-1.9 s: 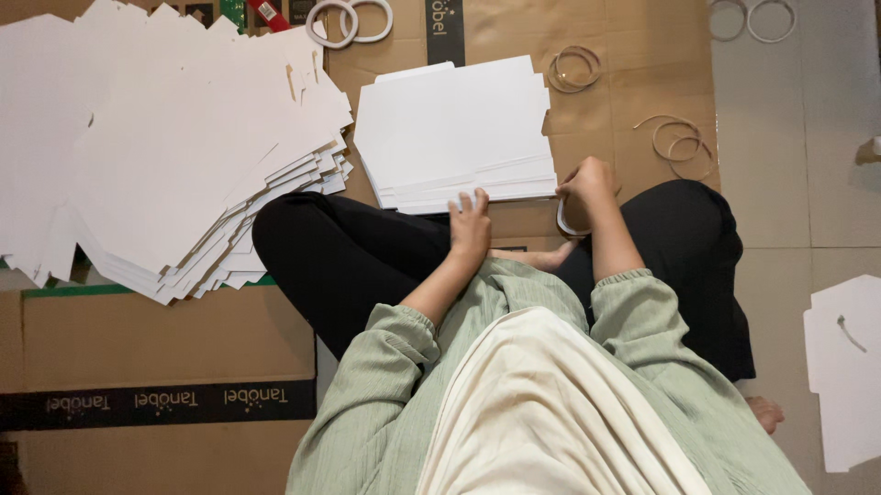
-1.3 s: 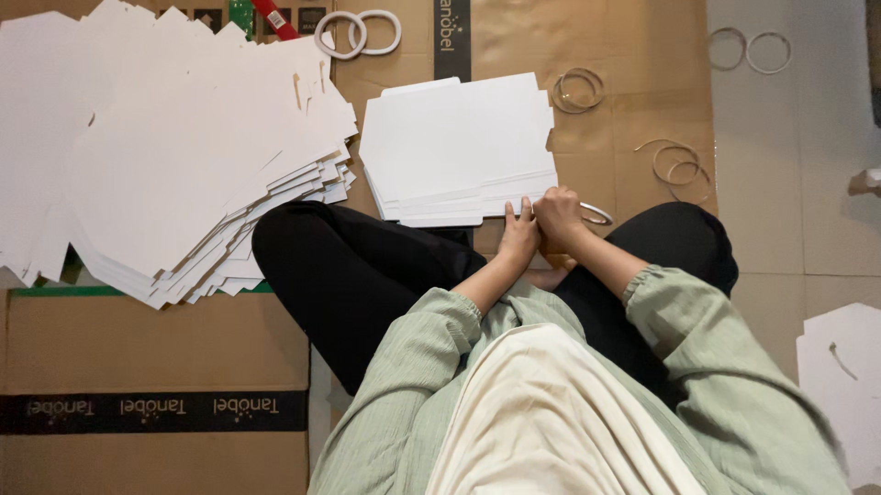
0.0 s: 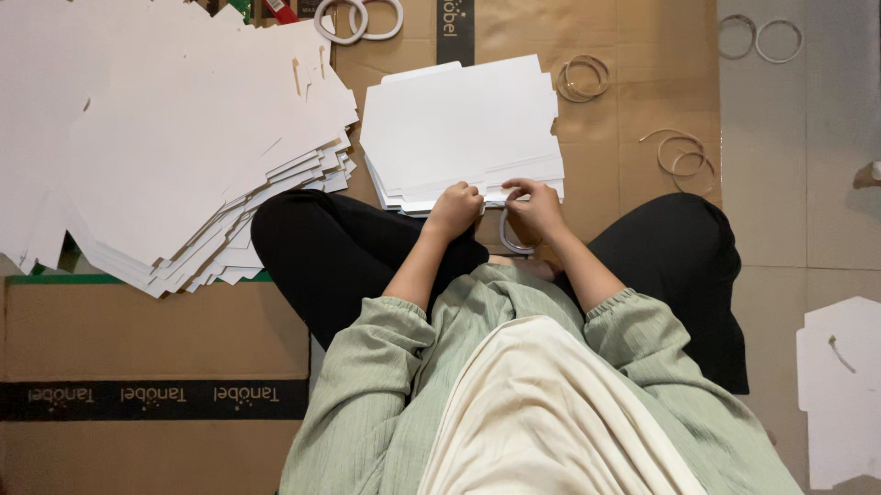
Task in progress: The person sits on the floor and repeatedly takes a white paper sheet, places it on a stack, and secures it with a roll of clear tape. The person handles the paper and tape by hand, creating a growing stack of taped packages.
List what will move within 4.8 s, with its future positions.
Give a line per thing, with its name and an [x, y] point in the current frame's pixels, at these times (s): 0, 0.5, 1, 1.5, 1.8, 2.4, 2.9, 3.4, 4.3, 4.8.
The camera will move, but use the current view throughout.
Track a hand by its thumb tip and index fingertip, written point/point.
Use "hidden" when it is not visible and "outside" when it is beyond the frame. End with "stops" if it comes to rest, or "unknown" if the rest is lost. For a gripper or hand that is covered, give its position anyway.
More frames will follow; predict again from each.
white tape roll: [520, 230] [523, 227] [533, 189] [507, 123] [513, 118] [575, 104] [604, 114] [579, 192] [586, 181] [572, 182]
white die-cut paper sheet: [460, 124] [460, 124] [462, 149] [460, 147] [460, 147] [460, 147] [460, 147] [461, 162] [484, 140] [71, 87]
left hand: [474, 206]/[474, 206] [484, 208]/[477, 206] [481, 190]/[472, 157] [464, 134]/[466, 103] [472, 124]/[481, 93] [517, 111]/[522, 91] [528, 124]/[544, 101] [452, 238]/[480, 201] [426, 178]/[435, 172] [147, 176]/[136, 149]
right hand: [506, 204]/[504, 186] [507, 209]/[503, 193] [525, 166]/[525, 147] [495, 94]/[493, 81] [493, 91]/[494, 81] [554, 86]/[560, 76] [569, 90]/[569, 94] [571, 171]/[572, 166] [597, 150]/[597, 150] [576, 147]/[576, 156]

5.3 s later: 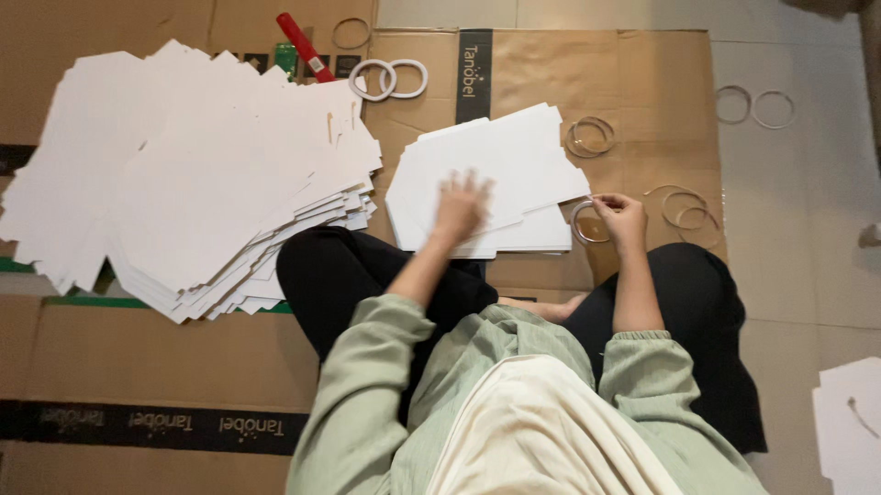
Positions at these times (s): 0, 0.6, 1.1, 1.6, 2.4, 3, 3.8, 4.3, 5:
white tape roll: [592, 221] [571, 196] [520, 180] [521, 175] [577, 170] [599, 196] [604, 231] [534, 179] [504, 163]
white die-cut paper sheet: [489, 172] [475, 202] [469, 202] [469, 202] [469, 202] [469, 202] [316, 85] [240, 163] [240, 163]
left hand: [482, 203]/[491, 183] [476, 256]/[478, 245] [477, 192]/[486, 153] [483, 179]/[492, 150] [538, 174]/[559, 152] [515, 206]/[536, 183] [295, 195]/[295, 179] [258, 226]/[262, 226] [475, 165]/[477, 141]
right hand: [591, 202]/[594, 196] [569, 179]/[570, 169] [507, 155]/[513, 113] [507, 152]/[512, 114] [564, 158]/[581, 145] [590, 173]/[597, 171] [612, 210]/[605, 205] [527, 154]/[532, 122] [494, 139]/[499, 124]

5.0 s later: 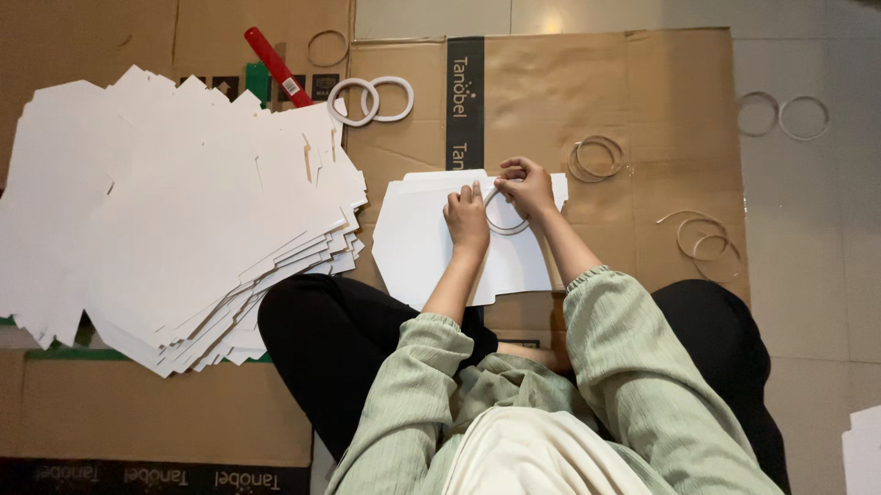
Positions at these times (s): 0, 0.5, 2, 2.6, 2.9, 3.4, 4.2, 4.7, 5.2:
white tape roll: [507, 210] [586, 197] [629, 275] [528, 317] [519, 320] [589, 306] [590, 314] [610, 251] [511, 211]
white die-cut paper sheet: [465, 238] [465, 238] [476, 239] [211, 220] [219, 214] stops
left hand: [474, 211]/[476, 185] [480, 209]/[490, 185] [481, 301]/[484, 297] [225, 301]/[233, 281] [368, 289]/[369, 265] [484, 323]/[498, 294] [533, 314]/[537, 298] [540, 302]/[558, 282] [481, 251]/[479, 218]
right hand: [495, 185]/[500, 166] [566, 170]/[571, 163] [622, 246]/[623, 245] [513, 294]/[503, 264] [505, 295]/[503, 268] [564, 292]/[568, 285] [570, 291]/[577, 279] [559, 262]/[571, 261] [498, 186]/[501, 155]

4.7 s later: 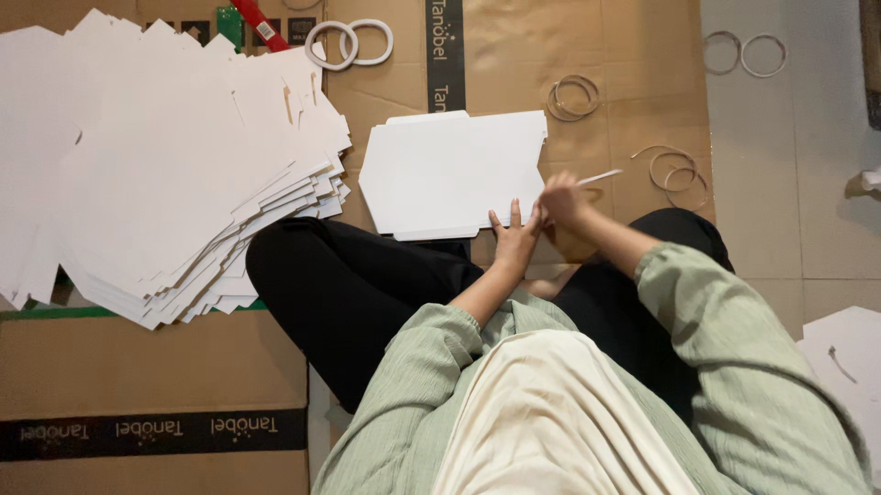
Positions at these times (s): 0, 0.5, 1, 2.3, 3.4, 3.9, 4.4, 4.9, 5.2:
white tape roll: [592, 180] [498, 144] [495, 142] [578, 175] [507, 248] [505, 255] [572, 251] [574, 249] [585, 205]
white die-cut paper sheet: [453, 173] [453, 173] [453, 173] [453, 173] [194, 156] [199, 168] stops
left hand: [528, 232]/[544, 211] [471, 180]/[467, 148] [465, 141]/[472, 119] [499, 224]/[512, 167] [232, 226]/[240, 211] [474, 257]/[482, 229] [472, 268]/[483, 234] [528, 254]/[542, 230] [530, 246]/[541, 226]
right hand: [544, 196]/[556, 193] [485, 119]/[486, 88] [482, 116]/[486, 106] [559, 157]/[562, 156] [496, 223]/[499, 216] [488, 232]/[490, 222] [560, 227]/[563, 220] [565, 231]/[566, 224] [533, 210]/[543, 208]

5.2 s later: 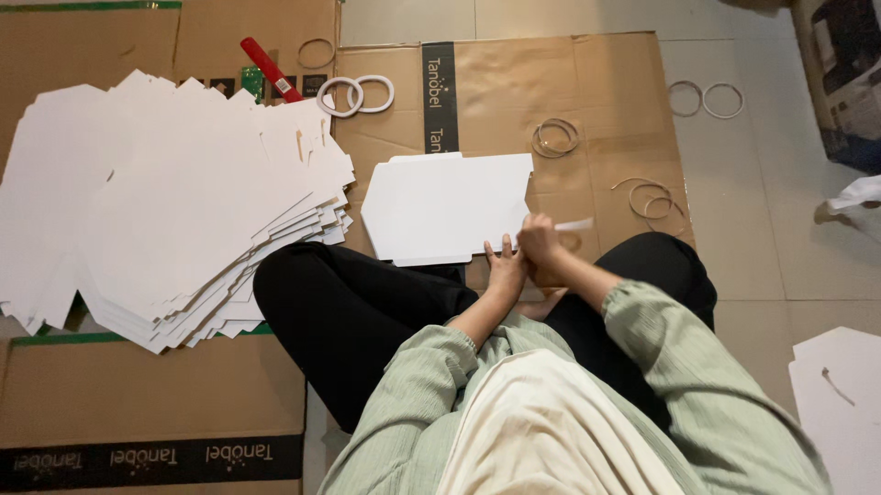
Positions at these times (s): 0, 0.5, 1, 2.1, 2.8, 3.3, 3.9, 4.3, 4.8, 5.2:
white tape roll: [570, 227] [503, 172] [485, 167] [567, 133] [558, 237] [523, 270] [498, 275] [502, 269] [562, 265] [579, 247]
white die-cut paper sheet: [446, 208] [446, 208] [446, 208] [446, 208] [452, 210] [273, 131] [217, 204] stops
left hand: [521, 265]/[530, 247] [466, 197]/[472, 172] [455, 174]/[466, 149] [513, 170]/[522, 156] [453, 269]/[466, 239] [229, 230]/[237, 202] [429, 255]/[433, 235] [472, 276]/[476, 252] [485, 275]/[486, 264] [524, 270]/[532, 254]
right hand: [523, 233]/[532, 231] [487, 152]/[482, 124] [472, 145]/[468, 130] [527, 141]/[528, 141] [554, 212]/[554, 210] [520, 247]/[512, 221] [483, 253]/[482, 242] [487, 248]/[489, 239] [544, 247]/[547, 241] [539, 237]/[537, 239]

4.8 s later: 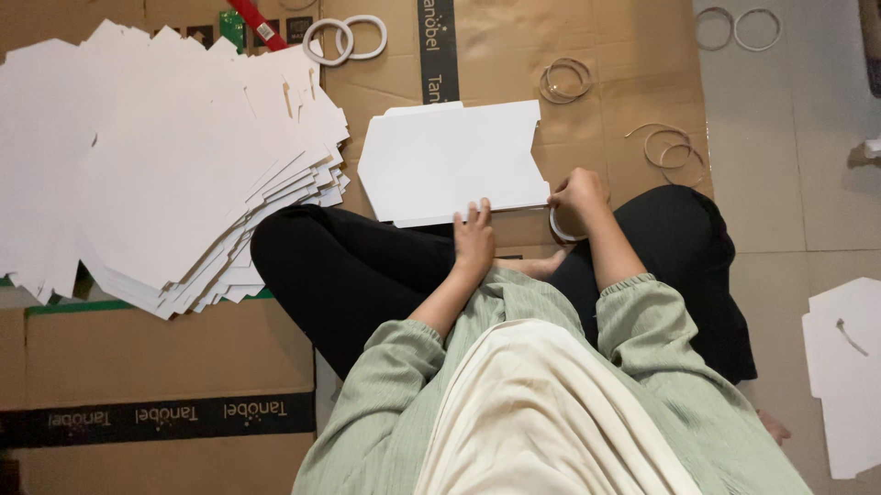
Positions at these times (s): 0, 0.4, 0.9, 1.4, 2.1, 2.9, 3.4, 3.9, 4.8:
white tape roll: [570, 221] [588, 202] [512, 130] [487, 117] [548, 100] [572, 157] [559, 192] [505, 234] [562, 224]
white die-cut paper sheet: [450, 161] [450, 161] [450, 161] [450, 161] [450, 161] [447, 158] [278, 59] [196, 152] [202, 160]
left hand: [487, 234]/[488, 223] [529, 228]/[538, 210] [479, 169]/[482, 139] [453, 121]/[463, 92] [498, 114]/[506, 96] [461, 225]/[475, 168] [273, 171]/[266, 147] [238, 206]/[243, 203] [472, 234]/[476, 220]
right hand: [551, 202]/[554, 196] [546, 192]/[544, 194] [495, 110]/[489, 93] [471, 91]/[471, 82] [534, 85]/[536, 73] [562, 136]/[563, 131] [550, 171]/[541, 163] [487, 211]/[486, 166] [546, 203]/[550, 194]

